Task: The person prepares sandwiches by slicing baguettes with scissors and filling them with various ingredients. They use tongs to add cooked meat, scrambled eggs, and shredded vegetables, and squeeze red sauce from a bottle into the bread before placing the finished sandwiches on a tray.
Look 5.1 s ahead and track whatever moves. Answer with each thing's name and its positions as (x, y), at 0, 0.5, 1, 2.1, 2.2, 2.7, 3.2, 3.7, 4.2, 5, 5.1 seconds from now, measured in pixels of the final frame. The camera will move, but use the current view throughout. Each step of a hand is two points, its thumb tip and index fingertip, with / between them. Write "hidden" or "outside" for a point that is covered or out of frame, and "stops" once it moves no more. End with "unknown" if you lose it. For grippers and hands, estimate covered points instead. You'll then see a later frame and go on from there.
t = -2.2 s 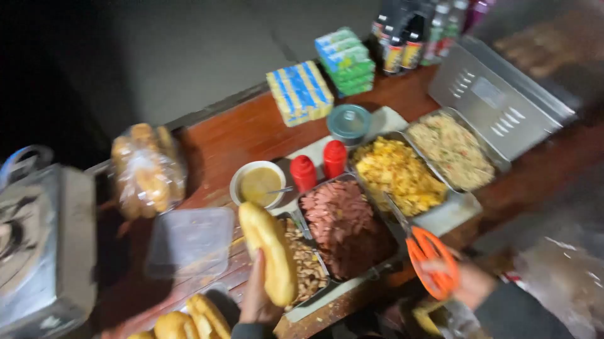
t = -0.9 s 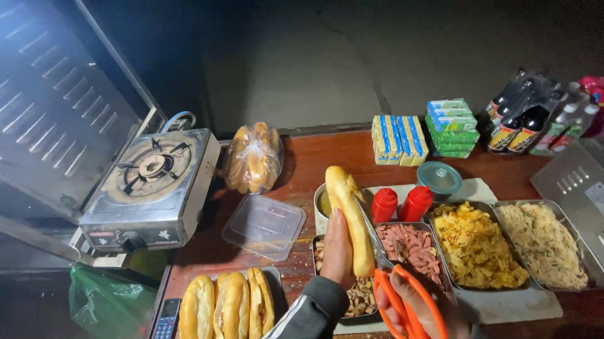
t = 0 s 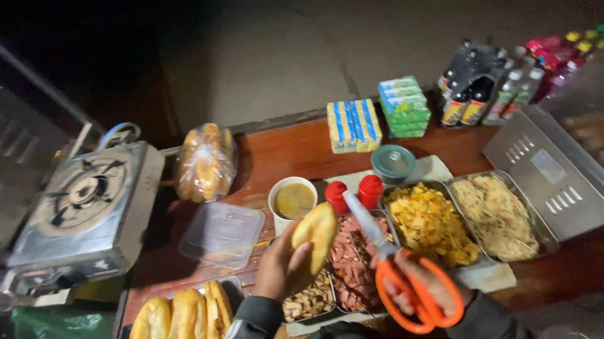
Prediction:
baguette sandwich roll: (316, 238) (281, 251) (289, 233) (277, 288) (273, 273) (256, 269) (251, 245) (256, 232) (258, 225) (255, 253) (251, 261)
orange-handled scissors: (394, 260) (436, 259) (438, 267) stops
metal spoon: (308, 211) (308, 211) (308, 211) (308, 211) (308, 211) (308, 211) (312, 208) (308, 206) (284, 218) (304, 209) (304, 209)
left hand: (307, 248)/(300, 221) (265, 241)/(282, 238) (299, 245)/(296, 225) (265, 272)/(263, 253) (275, 290)/(272, 267) (236, 271)/(257, 264) (231, 246)/(248, 242) (237, 234)/(255, 228) (237, 228)/(256, 221) (238, 255)/(256, 249) (235, 263)/(250, 259)
right hand: (401, 252)/(381, 270) (435, 272)/(438, 247) (314, 272)/(299, 228) (283, 292)/(277, 245) (282, 293)/(276, 239) (272, 270)/(271, 238) (316, 208)/(319, 206) (329, 207)/(323, 206) (304, 213)/(298, 215) (336, 242)/(342, 217) (351, 276)/(358, 245)

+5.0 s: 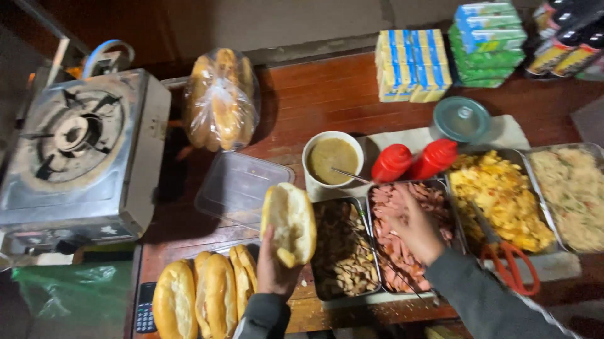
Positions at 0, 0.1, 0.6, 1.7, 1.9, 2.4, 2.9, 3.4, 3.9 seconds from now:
baguette sandwich roll: (290, 224) (286, 234) (276, 259) (369, 253) (392, 234) (383, 243) (347, 248) (329, 239) (319, 236)
metal tongs: (401, 264) (401, 264) (413, 253) outside outside (500, 323) outside outside outside
left hand: (272, 227)/(289, 218) (269, 238)/(284, 229) (260, 263)/(272, 254) (360, 253)/(364, 243) (382, 233)/(391, 222) (358, 247)/(376, 226) (319, 253)/(342, 230) (300, 251)/(330, 223) (290, 253)/(316, 220)
right hand: (385, 217)/(393, 187) (400, 257)/(410, 221) (423, 279)/(437, 250) (598, 261)/(594, 239) (599, 283)/(584, 253) (514, 304)/(498, 260) (505, 309)/(479, 264) (453, 290)/(441, 246) (485, 338)/(462, 295)

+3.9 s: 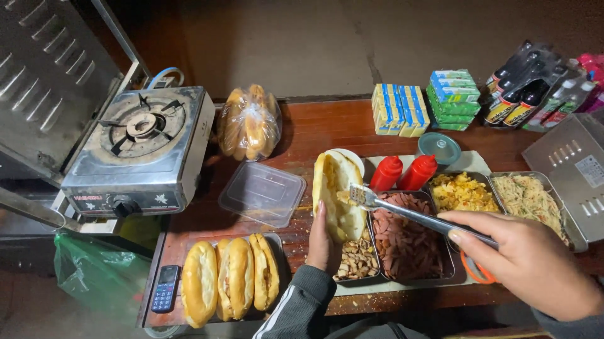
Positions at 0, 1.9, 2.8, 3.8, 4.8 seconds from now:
baguette sandwich roll: (339, 196) hidden (374, 197) (327, 205) (283, 257)
metal tongs: (415, 216) (559, 200) (434, 188) (398, 216) (402, 238)
red squeeze bottle: (418, 173) (418, 173) (418, 173) (418, 173) (401, 183)
right hand: (457, 235)/(442, 217) (560, 227)/(561, 218) (460, 218)/(450, 198) (425, 242)/(417, 219) (411, 172)/(410, 171)

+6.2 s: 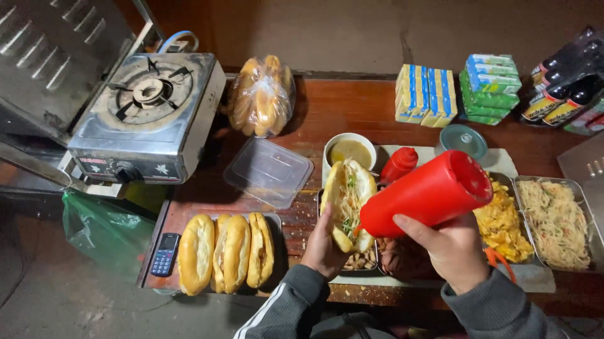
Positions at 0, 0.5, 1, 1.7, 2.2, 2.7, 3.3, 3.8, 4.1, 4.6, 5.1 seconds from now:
baguette sandwich roll: (348, 205) (367, 215) (321, 233) (301, 244) (303, 252) (322, 254) (342, 253) (359, 245) (340, 249) stops
metal tongs: (413, 240) (413, 240) (413, 240) (398, 229) (447, 248) (458, 267) (457, 260) (409, 250) (459, 275) stops
red squeeze bottle: (425, 195) (458, 167) (444, 176) (436, 169) stops
left hand: (330, 203)/(353, 201) (349, 209)/(359, 215) (306, 231)/(316, 225) (290, 247)/(297, 241) (290, 252)/(301, 249) (310, 252)/(320, 249) (329, 248)/(343, 248) (339, 242)/(352, 243) (326, 246)/(341, 246) stops
right hand: (402, 222)/(416, 192) (435, 184)/(447, 168) (437, 169)/(441, 172) (405, 254)/(419, 222) (469, 268)/(468, 252) (473, 288)/(475, 279) (472, 284)/(474, 272) (431, 275)/(428, 258) (475, 294)/(478, 286) (472, 302)/(473, 295) (474, 304)/(475, 293)

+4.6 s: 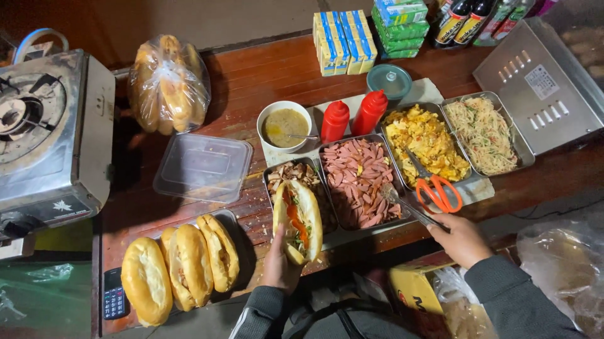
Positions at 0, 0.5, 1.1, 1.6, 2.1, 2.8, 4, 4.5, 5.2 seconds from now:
baguette sandwich roll: (297, 221) (301, 221) (303, 218) (303, 211) (296, 203) (256, 244) (247, 249) (254, 248) (252, 252)
metal tongs: (415, 210) (415, 210) (397, 209) (361, 217) (356, 223) (359, 210) (344, 212) (339, 211) (335, 228)
left hand: (281, 224)/(296, 217) (284, 223)/(298, 220) (287, 220)/(305, 215) (285, 214)/(298, 205) (286, 217)/(294, 209) (250, 252)/(260, 244) (230, 256)/(242, 249) (239, 253)/(255, 242) (233, 259)/(251, 249)
right hand: (429, 227)/(429, 219) (430, 228)/(430, 218) (426, 231)/(421, 215) (387, 237)/(378, 224) (385, 246)/(374, 231) (379, 225)/(376, 209) (366, 222)/(360, 202) (365, 224)/(355, 210) (364, 235)/(353, 215)

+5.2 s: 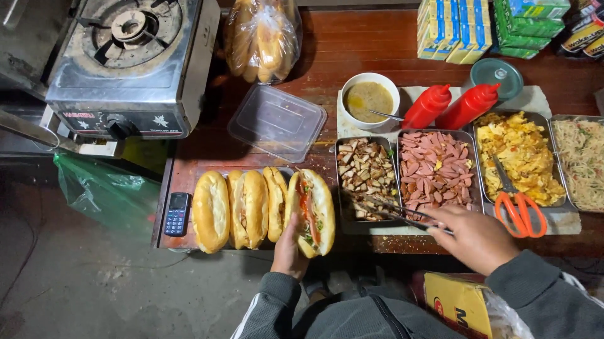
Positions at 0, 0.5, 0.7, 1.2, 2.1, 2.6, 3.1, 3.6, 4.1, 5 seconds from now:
baguette sandwich roll: (311, 213) (312, 212) (311, 214) (326, 208) (313, 208) (321, 206) (310, 210) stops
metal tongs: (399, 214) (389, 214) (387, 212) (369, 206) (416, 213) (406, 208) (423, 221) (418, 216) (413, 206) (391, 183)
left hand: (294, 214)/(307, 210) (295, 214)/(300, 212) (295, 214)/(306, 208) (310, 208)/(327, 200) (294, 209)/(303, 206) (303, 208)/(314, 203) (308, 218)/(309, 211) (299, 212)/(309, 207) (295, 212)/(308, 206) (294, 210)/(313, 202)
right hand: (431, 229)/(422, 206) (421, 232)/(411, 211) (422, 229)/(414, 210) (395, 227)/(390, 210) (446, 233)/(437, 221) (440, 235)/(428, 216) (447, 238)/(441, 225) (442, 235)/(437, 215) (441, 224)/(433, 213) (389, 215)/(410, 176)

